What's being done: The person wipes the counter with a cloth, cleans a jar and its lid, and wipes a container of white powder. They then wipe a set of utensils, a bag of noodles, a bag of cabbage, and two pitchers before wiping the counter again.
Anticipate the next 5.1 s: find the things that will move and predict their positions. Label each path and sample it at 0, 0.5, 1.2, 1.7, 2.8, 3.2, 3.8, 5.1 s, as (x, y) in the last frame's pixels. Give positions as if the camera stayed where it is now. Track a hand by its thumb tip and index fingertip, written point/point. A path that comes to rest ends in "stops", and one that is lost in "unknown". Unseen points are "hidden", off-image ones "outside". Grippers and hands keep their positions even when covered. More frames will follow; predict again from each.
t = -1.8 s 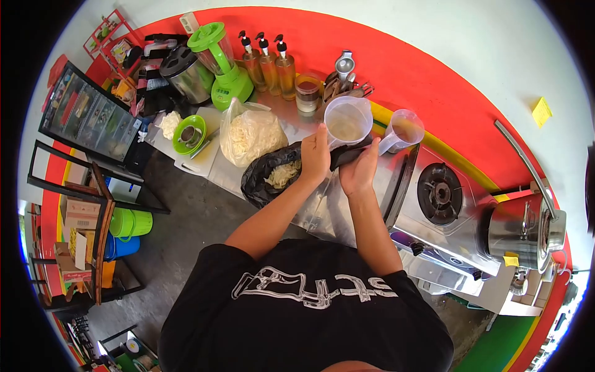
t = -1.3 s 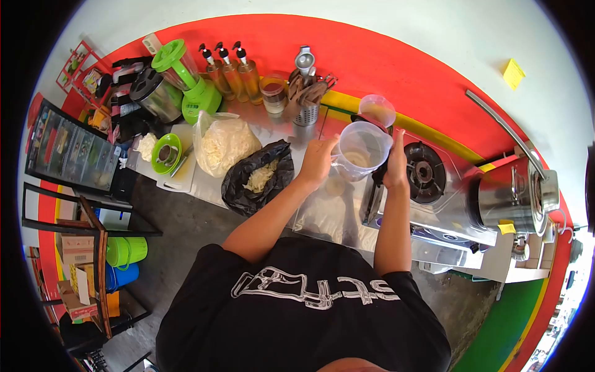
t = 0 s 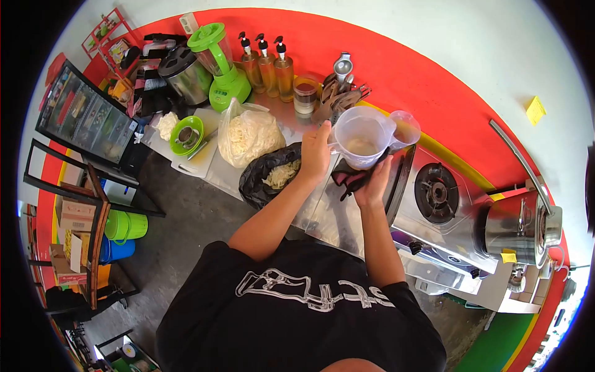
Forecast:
clear plastic pitcher with yellow liquid: (362, 138) (358, 150) (352, 149) (349, 155) (301, 136) (300, 140) (310, 135) (371, 114)
dark maroon and black cloth: (352, 177) (348, 180) (341, 186) (359, 181) (348, 139) (350, 130) (358, 135) (377, 169)
left hand: (324, 122)/(337, 139) (339, 149)/(344, 167) (343, 160)/(338, 173) (336, 160)/(335, 172) (281, 141)/(291, 143) (280, 143)/(287, 149) (291, 139)/(296, 146) (371, 131)/(362, 125)
right hand: (393, 155)/(373, 140) (376, 159)/(352, 149) (350, 167)/(337, 169) (361, 183)/(369, 179) (343, 145)/(355, 133) (343, 139)/(351, 125) (347, 142)/(369, 135) (364, 177)/(386, 171)

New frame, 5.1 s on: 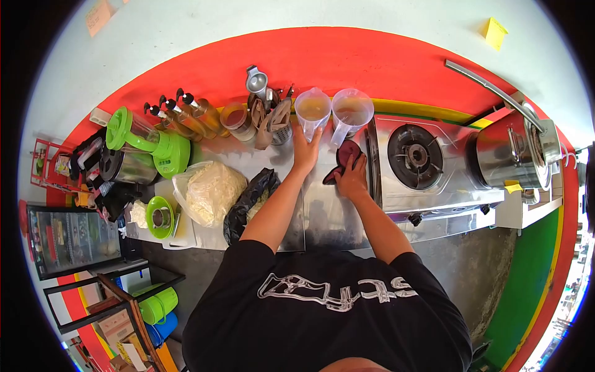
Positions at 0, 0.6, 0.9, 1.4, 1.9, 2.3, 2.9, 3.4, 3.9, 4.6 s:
clear plastic pitcher with brown liquid: (351, 113) (350, 115) (341, 141) (310, 173) (228, 188) (218, 191) (232, 188) (274, 177) (324, 157) (361, 163)
dark maroon and black cloth: (345, 159) (348, 166) (349, 170) (332, 198) (277, 208) (257, 226) (274, 198) (304, 201) (364, 181) (404, 177)
left hand: (319, 129)/(308, 125) (352, 130)/(343, 133) (333, 156)/(328, 162) (291, 196)/(293, 198) (206, 219)/(213, 218) (198, 226)/(205, 222) (214, 221)/(219, 220) (240, 200)/(245, 208) (298, 171)/(300, 181) (328, 155)/(338, 169)

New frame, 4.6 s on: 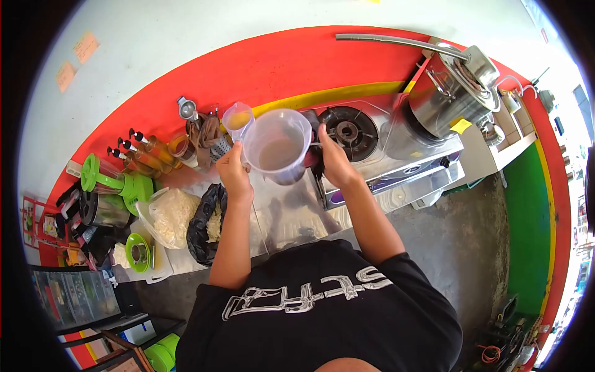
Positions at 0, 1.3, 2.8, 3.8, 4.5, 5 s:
clear plastic pitcher with brown liquid: (278, 146) (278, 137) (275, 150) (259, 156) stops
dark maroon and black cloth: (314, 141) (316, 123) (285, 181) (283, 184) (285, 176) (290, 188)
left hand: (236, 142)/(248, 152) (237, 132)/(246, 137) (263, 168)/(277, 174) (264, 173)/(249, 156) (262, 170)/(237, 162) (269, 172)/(272, 184)
right hand: (322, 124)/(299, 132) (317, 113)/(299, 124) (298, 151)/(272, 156) (273, 192)/(282, 187) (279, 189)/(281, 178) (289, 203)/(285, 195)

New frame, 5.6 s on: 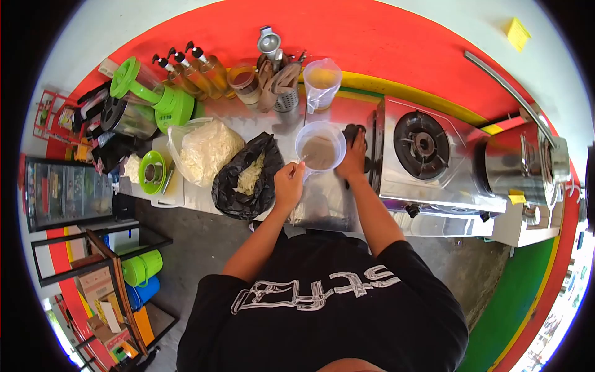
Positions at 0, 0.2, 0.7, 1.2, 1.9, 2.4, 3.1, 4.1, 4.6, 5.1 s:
clear plastic pitcher with brown liquid: (320, 148) (312, 157) (310, 155) (309, 155) (311, 154) (311, 154) (313, 150) (355, 107) (356, 101) (356, 101)
dark maroon and black cloth: (354, 139) (350, 106) (355, 115) (352, 111) (355, 110) (340, 111) (343, 103) (381, 139) (354, 179) (346, 151)
left hand: (302, 163)/(298, 177) (293, 170)/(290, 183) (289, 167)/(291, 175) (290, 168)/(293, 185) (290, 162)/(289, 178) (291, 163)/(294, 175) (295, 161)/(300, 174) (344, 118)/(353, 131) (338, 127)/(338, 129) (273, 166)/(278, 150)
right hand: (339, 148)/(352, 133) (341, 114)/(350, 102) (347, 125)/(355, 117) (339, 122)/(349, 115) (347, 122)/(357, 116) (345, 123)/(346, 117) (341, 113)/(335, 103) (386, 143)/(390, 131) (350, 188)/(356, 172) (319, 159)/(343, 141)

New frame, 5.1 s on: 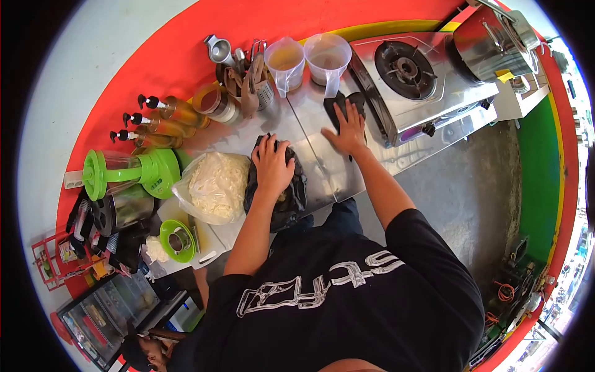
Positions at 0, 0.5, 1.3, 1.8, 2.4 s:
dark maroon and black cloth: (344, 110) (323, 164) (325, 177) (364, 154) (387, 159)
left hand: (290, 160)/(287, 144) (290, 164)/(287, 150) (297, 174)/(293, 160) (301, 222)/(272, 212) (315, 206)/(294, 191)
right hand: (324, 131)/(336, 102) (331, 180)/(324, 164) (320, 195)/(319, 174) (354, 165)/(362, 146) (384, 174)/(388, 156)

